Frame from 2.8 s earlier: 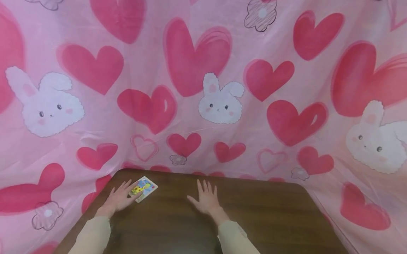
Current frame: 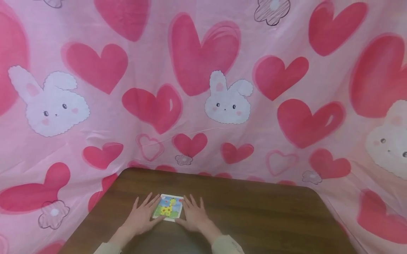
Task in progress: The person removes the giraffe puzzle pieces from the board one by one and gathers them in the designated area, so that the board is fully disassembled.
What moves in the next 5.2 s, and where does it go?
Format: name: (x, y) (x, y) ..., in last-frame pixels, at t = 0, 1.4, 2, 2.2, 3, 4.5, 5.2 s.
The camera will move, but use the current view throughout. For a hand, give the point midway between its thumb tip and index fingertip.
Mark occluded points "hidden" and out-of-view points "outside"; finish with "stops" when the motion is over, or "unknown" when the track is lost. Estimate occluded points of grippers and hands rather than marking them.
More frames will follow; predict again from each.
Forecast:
giraffe puzzle board: (169, 208) (184, 214) stops
left hand: (163, 210) (174, 216) stops
right hand: (177, 212) (193, 212) (180, 207) stops

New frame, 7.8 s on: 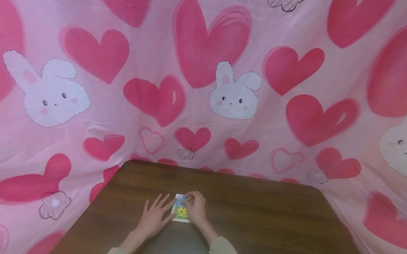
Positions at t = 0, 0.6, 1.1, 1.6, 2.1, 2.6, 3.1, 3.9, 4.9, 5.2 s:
blue puzzle piece with white cloud: (182, 200) (212, 191) (224, 193) stops
right hand: (182, 200) (213, 192) (226, 195) (225, 196) (198, 200) (183, 204) (182, 205) (184, 202) (185, 205) (185, 207)

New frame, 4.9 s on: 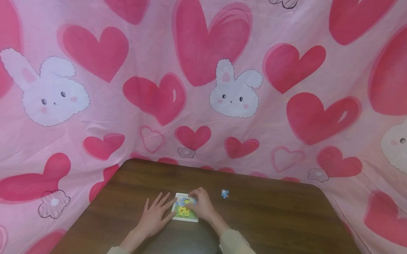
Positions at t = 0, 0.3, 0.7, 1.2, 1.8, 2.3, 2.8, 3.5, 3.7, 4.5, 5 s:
blue and yellow giraffe head puzzle piece: (188, 201) (188, 202) (187, 200) (188, 199) (226, 192) (240, 194) (243, 196) stops
right hand: (185, 204) (185, 206) (186, 202) (189, 201) (228, 195) (242, 198) (246, 199) (225, 198) (209, 201) (192, 206) (191, 206)

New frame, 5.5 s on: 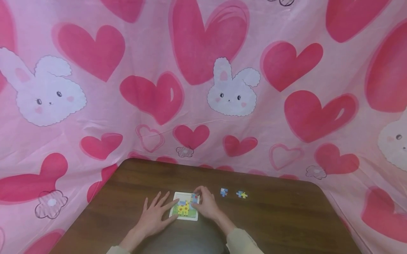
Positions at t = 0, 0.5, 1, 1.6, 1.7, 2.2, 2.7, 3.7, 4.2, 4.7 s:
blue puzzle piece with red sun: (195, 198) (194, 198) (194, 199) (213, 194) (221, 193) (254, 192) (264, 197) stops
right hand: (191, 201) (191, 203) (191, 203) (212, 197) (220, 197) (254, 196) (265, 199) (239, 198) (192, 207) (181, 208)

